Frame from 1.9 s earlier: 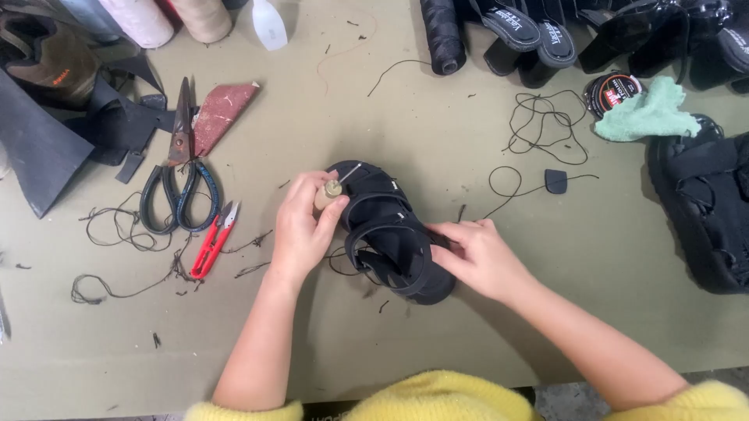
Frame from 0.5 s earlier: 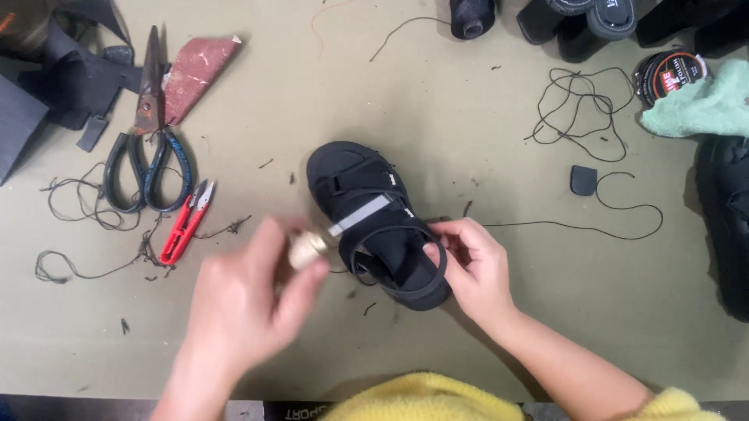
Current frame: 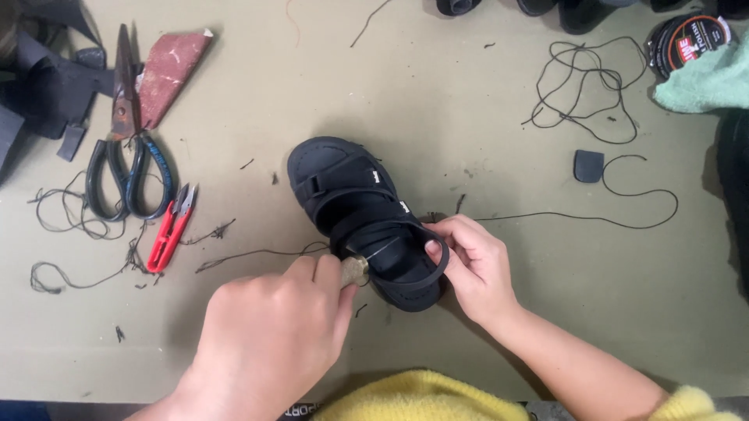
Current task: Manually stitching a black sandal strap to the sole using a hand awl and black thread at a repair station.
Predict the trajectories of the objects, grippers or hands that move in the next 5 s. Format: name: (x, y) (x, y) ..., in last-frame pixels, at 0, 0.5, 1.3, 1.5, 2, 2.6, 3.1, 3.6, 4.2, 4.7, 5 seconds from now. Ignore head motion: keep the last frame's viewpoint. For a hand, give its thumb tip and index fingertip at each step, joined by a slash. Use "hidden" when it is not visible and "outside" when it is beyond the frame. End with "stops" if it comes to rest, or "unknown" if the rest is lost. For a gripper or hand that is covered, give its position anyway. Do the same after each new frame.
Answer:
black strap sandal: (365, 220) (365, 216) (365, 214) (363, 213) (364, 212) (354, 215) (355, 213) (354, 210) (372, 191) (361, 205) (355, 210)
wooden-handled awl: (356, 270) (361, 260) (367, 251) (352, 263) (349, 259) (348, 272) (343, 289) (359, 279) (369, 242) (349, 250) (345, 254)
black stitching thread: (568, 215) (568, 215) (568, 215) (568, 215) (568, 215) (568, 215) (568, 215) (568, 215) (568, 215) (467, 217) (507, 143)
left hand: (350, 286)/(310, 303) (355, 279)/(319, 286) (318, 269)/(333, 270) (333, 288)/(307, 280) (344, 270)/(309, 262) (349, 281)/(309, 279) (347, 308)/(315, 282) (364, 291)/(329, 285) (370, 258)/(344, 254) (355, 262)/(342, 262) (340, 263)/(327, 270)
right hand: (429, 240)/(422, 237) (434, 236)/(424, 240) (418, 269)/(431, 221) (407, 295)/(420, 243) (405, 311)/(420, 255) (399, 304)/(417, 255) (401, 300)/(417, 251) (401, 296)/(416, 254) (425, 291)/(436, 236) (465, 215)/(457, 221) (574, 122)/(568, 148)

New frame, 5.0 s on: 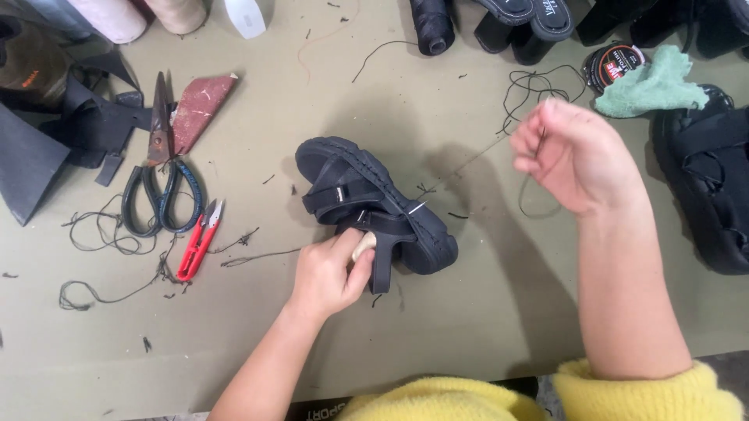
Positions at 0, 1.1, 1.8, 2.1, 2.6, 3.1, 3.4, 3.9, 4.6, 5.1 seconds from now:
black strap sandal: (372, 205) (373, 206) (375, 207) (375, 208) (376, 194) (373, 181) (371, 181) (373, 178) (375, 179) (369, 183)
wooden-handled awl: (366, 243) (367, 242) (367, 245) (369, 244) (377, 231) (386, 218) (387, 223) (390, 224) (391, 228) (384, 234)
black stitching thread: (491, 146) (433, 198) (430, 206) (428, 211) (435, 187) (431, 164) (433, 162) (430, 158) (428, 159) (421, 159)
left hand: (362, 251)/(351, 259) (368, 252)/(360, 256) (370, 252)/(364, 254) (370, 253)/(362, 257) (380, 239)/(375, 242) (387, 224)/(385, 230) (382, 229)/(388, 237) (374, 221)/(396, 246) (381, 234)/(393, 260) (385, 251)/(375, 258)
right hand: (542, 109)/(540, 129) (433, 199)/(425, 192) (429, 214)/(424, 206) (427, 221)/(430, 211) (451, 197)/(437, 187) (421, 208)/(438, 173) (424, 200)/(433, 175) (433, 192)/(433, 169) (436, 194)/(435, 170) (434, 196)/(429, 169)

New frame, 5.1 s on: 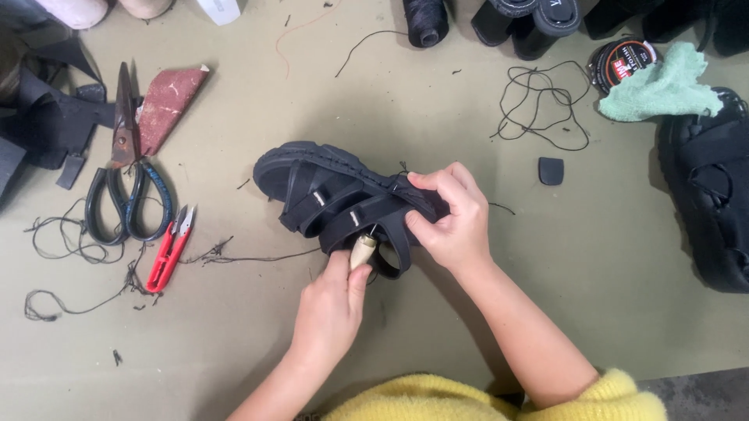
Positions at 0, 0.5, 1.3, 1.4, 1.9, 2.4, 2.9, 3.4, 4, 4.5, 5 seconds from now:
wooden-handled awl: (364, 248) (366, 256) (358, 258) (359, 259) (356, 261) (356, 274) (348, 290) (336, 286) (335, 268) (344, 262) (342, 258)
black stitching thread: (405, 168) (405, 169) (402, 169) (402, 168) (414, 171) (283, 256) stops
left hand: (363, 268)/(354, 272) (350, 264)/(373, 288) (360, 280)/(348, 275) (356, 275)/(353, 297) (357, 282)/(346, 284) (347, 285)/(360, 308) (342, 302)/(351, 328) (329, 298)/(339, 326) (329, 279)/(342, 302) (337, 269)/(348, 291) (335, 273)/(341, 293)
right hand: (417, 211)/(412, 183) (415, 210)/(411, 184) (414, 211)/(406, 183) (412, 212)/(406, 183) (412, 211)/(405, 186) (411, 207)/(405, 184) (411, 209)/(401, 182) (414, 200)/(401, 173) stops

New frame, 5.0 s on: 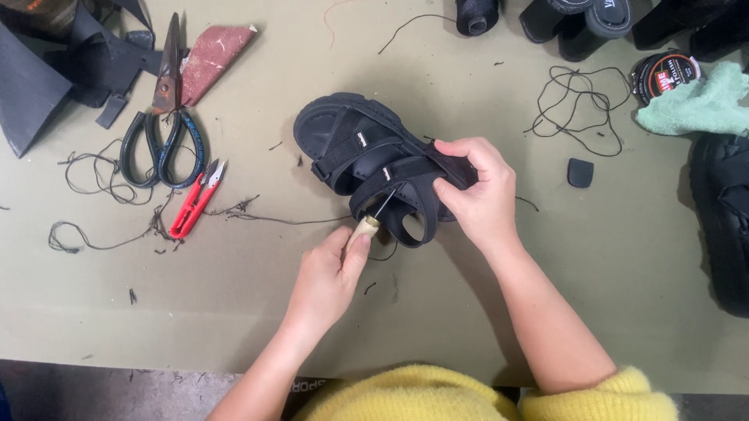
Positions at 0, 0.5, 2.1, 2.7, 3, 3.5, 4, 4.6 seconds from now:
black strap sandal: (379, 161) (378, 164) (377, 165) (390, 176) (397, 169) stops
wooden-handled awl: (367, 227) (367, 230) hidden (319, 115) (328, 103) (326, 105) stops
black stitching thread: (304, 222) (304, 222) (193, 275) (198, 266) stops
left hand: (360, 240)/(362, 262) (359, 237)/(359, 261) (23, 369)/(21, 358) (341, 128)/(341, 99) (345, 116)/(343, 94) stops
right hand: (439, 181)/(438, 149) (438, 185)/(437, 152) (446, 187)/(436, 154) (445, 166)/(440, 157) (447, 147)/(451, 151) (466, 131)/(461, 141) (447, 140)/(441, 144) (426, 115)/(419, 144)

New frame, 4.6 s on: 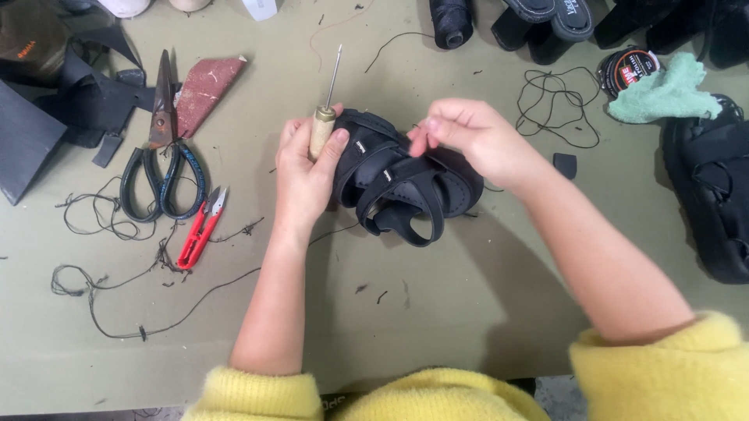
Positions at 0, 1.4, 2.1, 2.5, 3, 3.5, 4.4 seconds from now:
black stitching thread: (208, 294) (454, 117) (458, 112) (527, 167) (533, 181) (445, 153) (456, 147)
right hand: (426, 123)/(421, 151) (492, 54)/(482, 86) (528, 75)/(518, 69) (708, 147)/(706, 123) (662, 174)/(663, 162) (447, 161)/(448, 157) (462, 151)/(462, 152)

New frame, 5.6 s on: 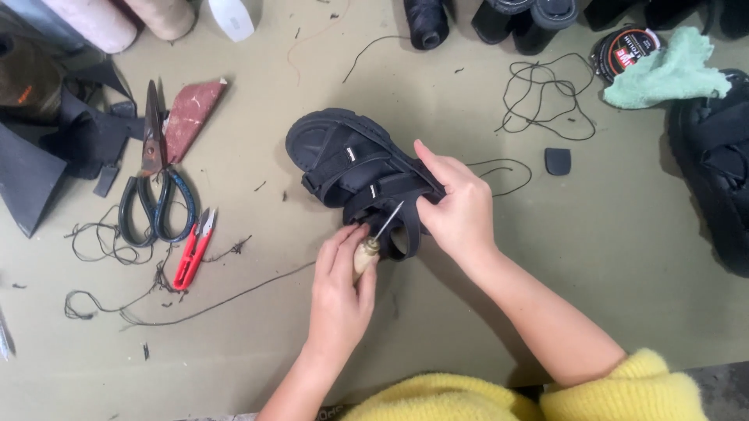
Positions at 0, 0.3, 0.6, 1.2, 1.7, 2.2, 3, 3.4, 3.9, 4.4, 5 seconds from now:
black strap sandal: (365, 173) (372, 166) (373, 167) (368, 176) (367, 178) (356, 198) (354, 195) (358, 190) (355, 216) (360, 212) (374, 184)
wooden-handled awl: (367, 251) (343, 257) (350, 259) (357, 312) (332, 312) (385, 348) (406, 350) (403, 376) (263, 214) (265, 214) (292, 125)
black stitching thread: (252, 289) (241, 298) (255, 300) (265, 303) (273, 294) (292, 287) (298, 294) (291, 309) (380, 348) stops
left hand: (370, 256)/(365, 230) (349, 270)/(346, 257) (364, 275)/(365, 247) (377, 304)/(377, 316) (362, 302)/(358, 311) (394, 344)/(386, 338) (400, 336)/(397, 343) (397, 361)/(402, 355) (291, 205)/(280, 174) (293, 205)/(283, 176) (308, 141)/(313, 129)
right hand: (427, 197)/(417, 144) (435, 191)/(430, 143) (437, 198)/(439, 140) (430, 202)/(450, 133) (430, 196)/(447, 128) (425, 199)/(409, 156) (424, 195)/(406, 168) (428, 199)/(410, 162) (405, 222)/(410, 154) (417, 224)/(423, 179) (470, 178)/(472, 129)

